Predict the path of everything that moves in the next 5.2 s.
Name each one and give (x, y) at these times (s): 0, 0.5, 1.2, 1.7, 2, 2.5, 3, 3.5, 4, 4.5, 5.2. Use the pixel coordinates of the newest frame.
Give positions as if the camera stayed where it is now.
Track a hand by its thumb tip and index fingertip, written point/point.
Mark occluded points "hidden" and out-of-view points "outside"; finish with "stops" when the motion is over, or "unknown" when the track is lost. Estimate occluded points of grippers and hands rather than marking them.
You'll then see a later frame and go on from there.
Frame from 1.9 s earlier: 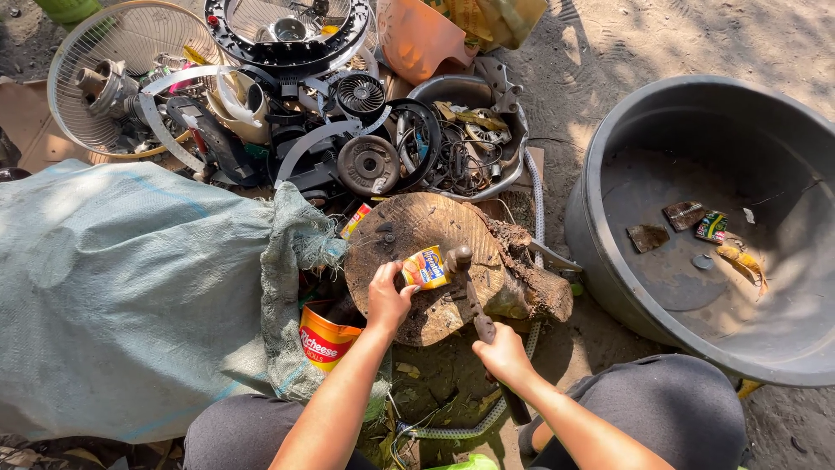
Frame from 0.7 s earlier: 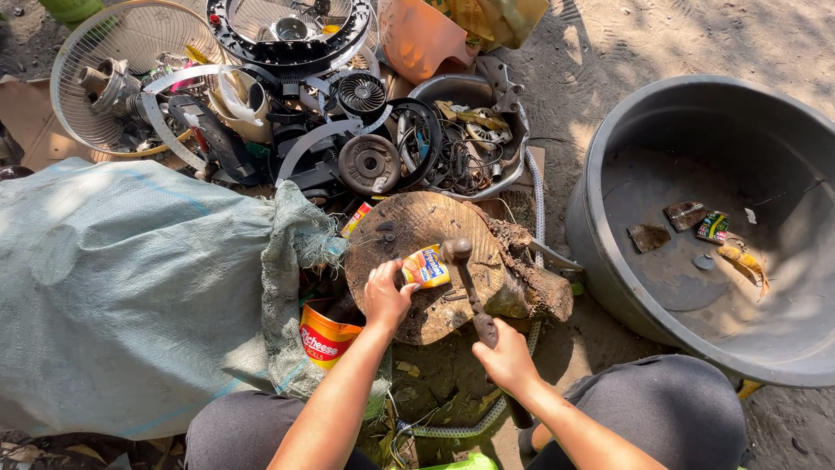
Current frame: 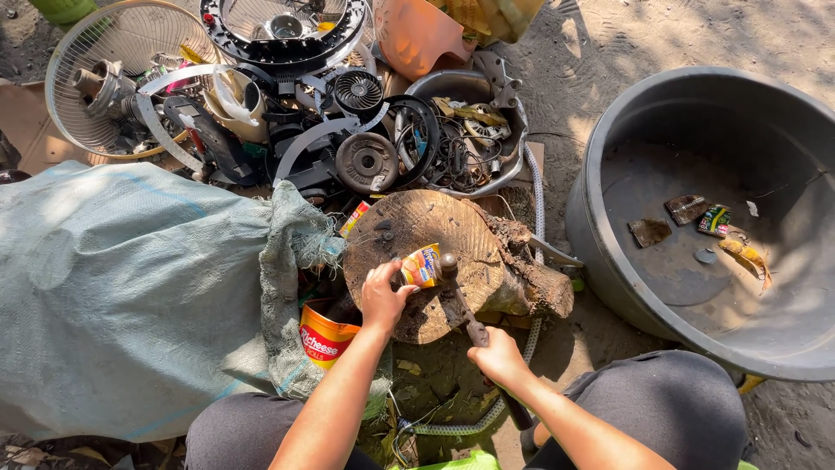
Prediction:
rusty ball-peen hammer: (476, 332) (472, 310) (462, 315) (464, 314) (474, 313) (467, 324) (467, 320) (476, 317) (473, 332) (484, 316) (494, 315)
left hand: (413, 289)/(399, 264) (414, 292)/(400, 267) (415, 291)/(400, 265) (414, 291)/(399, 267) (415, 291)/(400, 267) (414, 288)/(400, 266) (415, 288)/(399, 266) (415, 288)/(397, 261) (414, 289)/(400, 264) (417, 285)/(401, 262) (414, 264)/(404, 253)
right hand: (478, 356)/(482, 353) (463, 331)/(467, 328) (457, 336)/(460, 338) (460, 336)/(464, 335) (462, 332)/(469, 331) (462, 346)/(463, 343) (462, 343)/(466, 344) (470, 339)/(474, 340) (473, 353)/(476, 356) (485, 336)/(483, 335) (486, 335)/(488, 336)

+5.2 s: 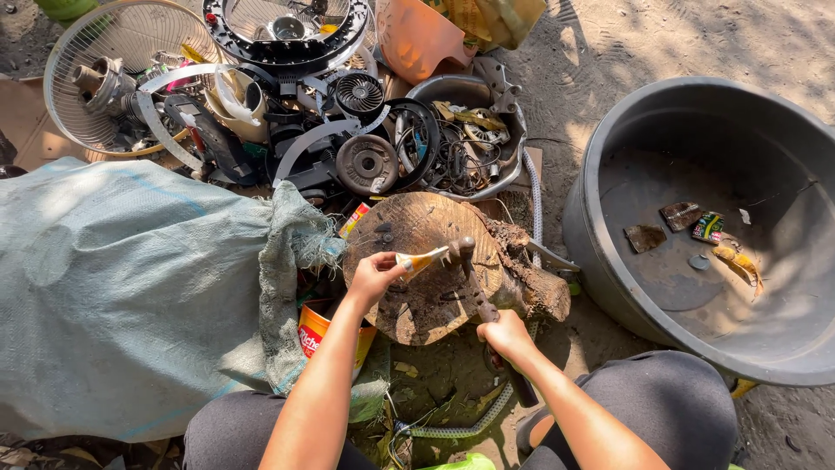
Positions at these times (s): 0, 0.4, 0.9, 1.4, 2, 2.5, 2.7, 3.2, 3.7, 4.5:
rusty ball-peen hammer: (491, 317) (490, 317) (489, 316) (496, 311) (489, 307) (476, 315) (476, 316) (475, 315) (481, 299) (468, 315)
left hand: (412, 266)/(402, 255) (395, 251)/(393, 281) (405, 280)/(399, 251) (412, 283)/(411, 258) stops
right hand: (483, 338)/(485, 338) (483, 338)/(485, 339) (482, 338)/(485, 338) (489, 333)/(491, 331) (481, 330)/(485, 328) (475, 336)/(474, 336) (472, 338)/(472, 338) (471, 335)/(473, 334) (469, 321)/(470, 320) (465, 336)/(464, 335)

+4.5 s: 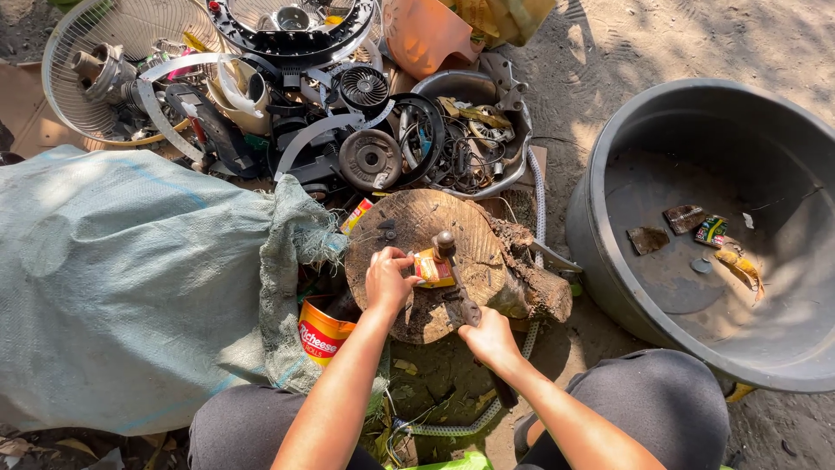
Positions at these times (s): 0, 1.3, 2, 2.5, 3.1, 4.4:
rusty ball-peen hammer: (471, 315) (469, 322) (485, 332) (476, 340) (483, 321) (488, 314)
right hand: (467, 337)/(467, 335) (466, 343)/(466, 343) (478, 350)/(478, 352) (474, 358)/(475, 362) (478, 342)/(481, 344) (482, 336)/(483, 334)

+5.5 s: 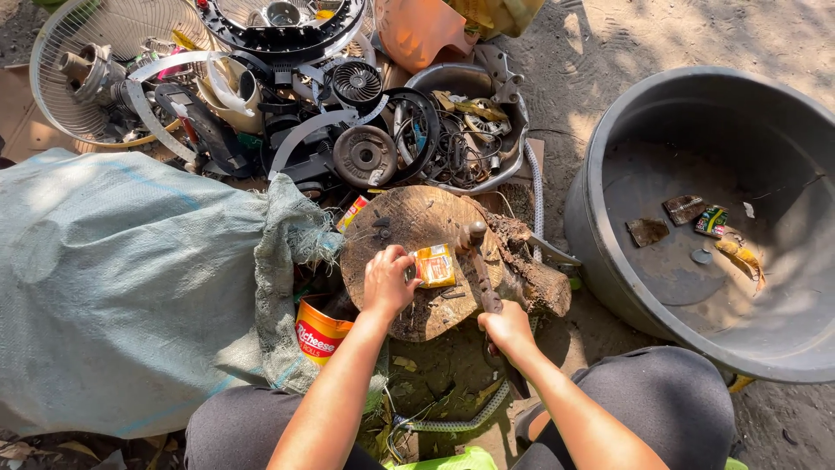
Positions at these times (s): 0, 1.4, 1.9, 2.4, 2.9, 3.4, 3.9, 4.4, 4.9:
rusty ball-peen hammer: (493, 305) (490, 308) (490, 303) (468, 315) (467, 314) (491, 296) (472, 312) (469, 313) (491, 302)
right hand: (482, 327)/(483, 325) (482, 329)/(483, 329) (482, 328)/(485, 326) (467, 337)/(467, 337) (465, 338)/(466, 337) (482, 317)/(484, 315) (469, 335)/(470, 334) (467, 337)/(467, 335) (481, 325)/(485, 324)

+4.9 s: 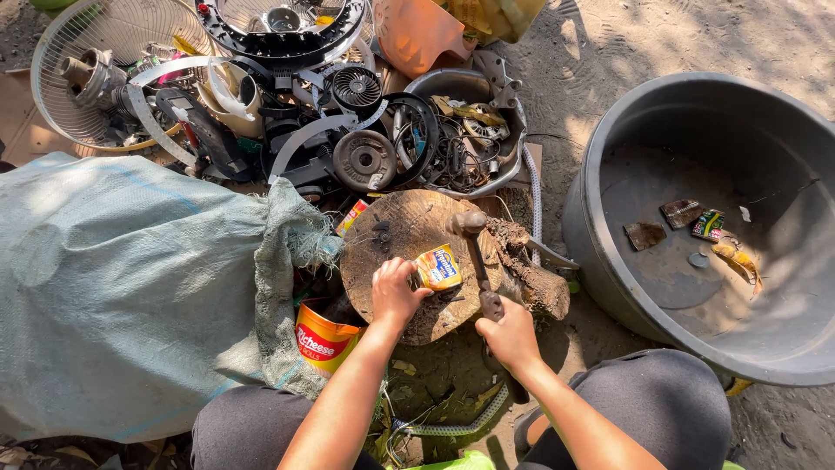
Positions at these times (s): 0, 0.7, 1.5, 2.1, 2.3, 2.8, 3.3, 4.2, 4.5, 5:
rusty ball-peen hammer: (492, 305) (484, 317) (490, 307) (481, 325) (477, 333) (476, 321) (471, 322) (472, 308) (480, 310) (487, 310)
right hand: (482, 328)/(486, 327) (480, 344)/(482, 341) (483, 329)/(484, 328) (475, 345)/(477, 344) (473, 357)/(476, 358) (473, 344)/(479, 347) (472, 344)/(471, 344) (464, 330)/(467, 327) (472, 334)/(476, 331) (479, 332)/(482, 328)

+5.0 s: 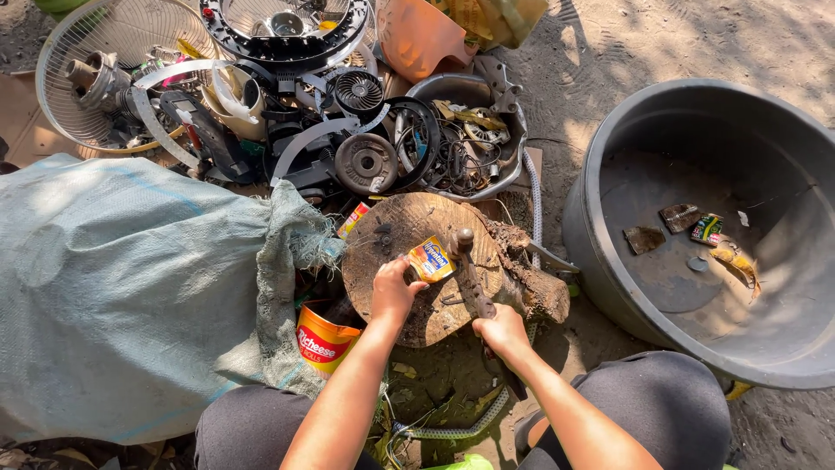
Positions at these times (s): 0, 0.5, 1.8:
yellow tin can: (431, 261) (412, 250) (471, 262)
left hand: (426, 288)/(409, 265) (416, 275)/(393, 261) (458, 290)/(440, 262)
right hand: (479, 333)/(482, 330) (468, 312)/(482, 286) (485, 269)/(482, 266)

